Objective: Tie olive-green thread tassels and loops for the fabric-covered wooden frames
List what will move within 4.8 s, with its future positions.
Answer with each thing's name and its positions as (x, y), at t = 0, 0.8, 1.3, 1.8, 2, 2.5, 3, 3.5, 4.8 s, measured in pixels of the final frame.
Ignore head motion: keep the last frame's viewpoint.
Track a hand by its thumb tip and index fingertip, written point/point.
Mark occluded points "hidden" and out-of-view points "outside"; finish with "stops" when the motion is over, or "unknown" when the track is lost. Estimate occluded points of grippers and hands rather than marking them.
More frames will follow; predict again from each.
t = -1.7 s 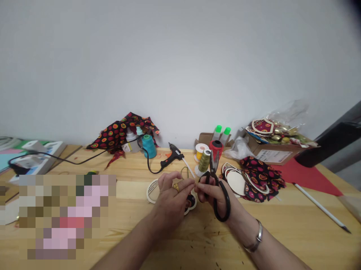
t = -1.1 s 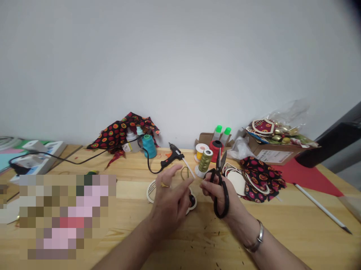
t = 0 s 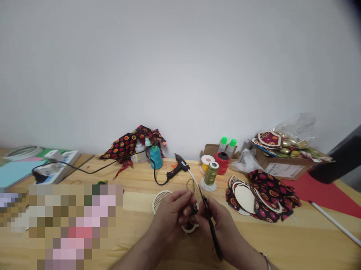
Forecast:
black-handled scissors: (210, 219) (205, 231) (204, 239) (218, 228) (217, 225) (219, 221) (219, 219) (222, 220) (225, 218)
thin olive-green thread: (193, 198) (185, 187) (184, 186) (186, 186) (186, 185) (186, 186) (184, 185) (188, 188) (190, 190)
left hand: (194, 191)/(195, 201) (183, 183)/(184, 190) (183, 183)/(184, 187) (183, 189)/(188, 188) (183, 190)/(187, 188) (182, 190)/(186, 187) (181, 187)/(185, 185) (185, 191)/(191, 190) (187, 192)/(192, 191)
right hand: (196, 216)/(200, 216) (197, 228)/(189, 226) (195, 246)/(194, 235) (217, 204)/(207, 241) (216, 198)/(204, 243) (216, 194)/(208, 241) (217, 196)/(208, 236) (217, 199)/(211, 240) (206, 203)/(219, 221)

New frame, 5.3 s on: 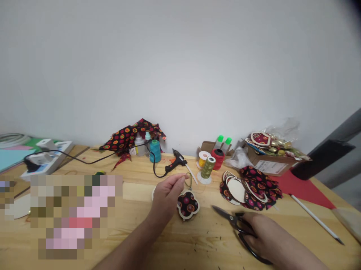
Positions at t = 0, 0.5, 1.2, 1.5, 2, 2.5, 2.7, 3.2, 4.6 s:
black-handled scissors: (241, 227) (237, 226) (237, 226) (237, 226) (237, 226) (233, 216) (231, 201) (242, 208) (242, 208)
thin olive-green thread: (187, 177) (190, 178) (195, 178) (193, 182) (201, 186) (194, 181) (195, 184) (197, 187) (203, 203)
left hand: (185, 177)/(189, 177) (187, 179)/(189, 178) (190, 182)/(193, 182) (193, 184)/(198, 184) (193, 184)/(197, 186) (191, 181)/(194, 182) (193, 184)/(196, 185) (199, 189)/(204, 191) (205, 197)/(212, 210)
right hand: (245, 230)/(246, 233) (228, 193)/(218, 183) (214, 185)/(209, 180) (194, 184)/(192, 176) (216, 192)/(213, 196) (240, 222)/(233, 216) (227, 202)/(221, 199) (196, 186)/(197, 188) (211, 202)/(206, 205)

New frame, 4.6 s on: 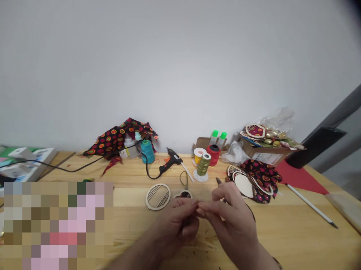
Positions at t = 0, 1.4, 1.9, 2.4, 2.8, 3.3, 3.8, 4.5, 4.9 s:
black-handled scissors: (220, 183) (220, 183) (220, 183) (220, 183) (231, 201) (243, 244) outside outside (244, 265)
thin olive-green thread: (198, 206) (196, 237) (194, 225) (194, 222) (190, 223) (189, 224) (193, 234) (193, 238) (170, 216)
left hand: (200, 200)/(208, 213) (199, 231)/(200, 239) (196, 222)/(197, 229) (197, 221)/(197, 233) (192, 224)/(193, 235) (190, 222)/(193, 234) (194, 233)/(196, 256) (195, 237)/(194, 261) (171, 217)/(173, 223)

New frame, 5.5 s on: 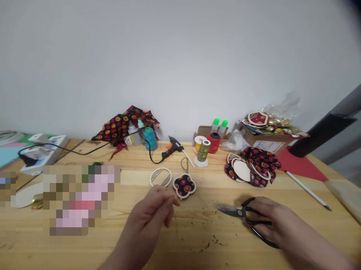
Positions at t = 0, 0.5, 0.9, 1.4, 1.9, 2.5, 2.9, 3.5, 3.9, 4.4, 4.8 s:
black-handled scissors: (248, 218) (231, 209) (245, 201) stops
thin olive-green thread: (175, 196) (194, 193) (181, 192) (194, 197) (204, 198) (189, 187) (188, 167) (208, 196) (192, 208) (190, 211) (198, 208)
left hand: (174, 197)/(178, 207) (196, 190)/(196, 200) (181, 189)/(184, 197) (187, 193)/(190, 202) (199, 202)/(200, 220) (175, 201)/(180, 215) (177, 205)/(180, 222) (195, 215)/(199, 234) (193, 203)/(198, 210) (186, 203)/(192, 216) (199, 221)/(207, 241)
right hand: (258, 221)/(248, 220) (237, 214)/(226, 204) (249, 203)/(244, 196) (225, 213)/(225, 223) (214, 188)/(215, 197) (203, 179)/(201, 184) (204, 126)/(204, 129) (221, 184)/(223, 190) (203, 216)/(199, 223) (203, 224)/(193, 223) (200, 200)/(193, 210)

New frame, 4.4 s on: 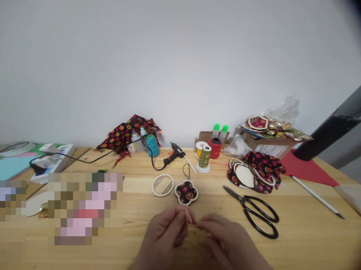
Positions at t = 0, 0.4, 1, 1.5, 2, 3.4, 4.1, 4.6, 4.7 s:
thin olive-green thread: (192, 220) (199, 217) (193, 213) (190, 220) (191, 220) (198, 213) (198, 216) (198, 215) (201, 215)
left hand: (187, 211)/(193, 225) (201, 230)/(209, 252) (191, 210)/(196, 214) (192, 206)/(198, 209) (192, 206)/(198, 211) (201, 213)/(206, 236) (203, 216)/(200, 237) (201, 216)/(203, 240) (202, 217)/(207, 234)
right hand: (205, 234)/(195, 232) (201, 208)/(195, 218) (197, 217)/(198, 225) (191, 224)/(190, 233) (190, 225)/(189, 236) (196, 207)/(202, 218) (196, 218)/(197, 218) (196, 211)/(203, 221) (200, 205)/(205, 216)

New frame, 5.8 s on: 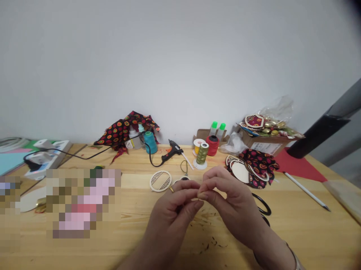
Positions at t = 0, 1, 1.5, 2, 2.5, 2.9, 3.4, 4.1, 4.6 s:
thin olive-green thread: (200, 198) (182, 201) (181, 195) (185, 214) (176, 201) (182, 197) (206, 195) (194, 209) (196, 209)
left hand: (202, 200)/(211, 192) (166, 201)/(168, 208) (147, 209)/(147, 222) (161, 203)/(166, 206) (171, 198)/(174, 199) (153, 197)/(156, 199) (154, 199)/(153, 187) (174, 183)/(177, 182) (200, 209)/(210, 199)
right hand: (201, 189)/(201, 197) (200, 198)/(202, 205) (212, 179)/(212, 185) (200, 185)/(190, 177) (180, 203)/(178, 212) (206, 193)/(207, 200) (214, 190)/(215, 199) (200, 204)/(200, 216) (200, 204)/(201, 216)

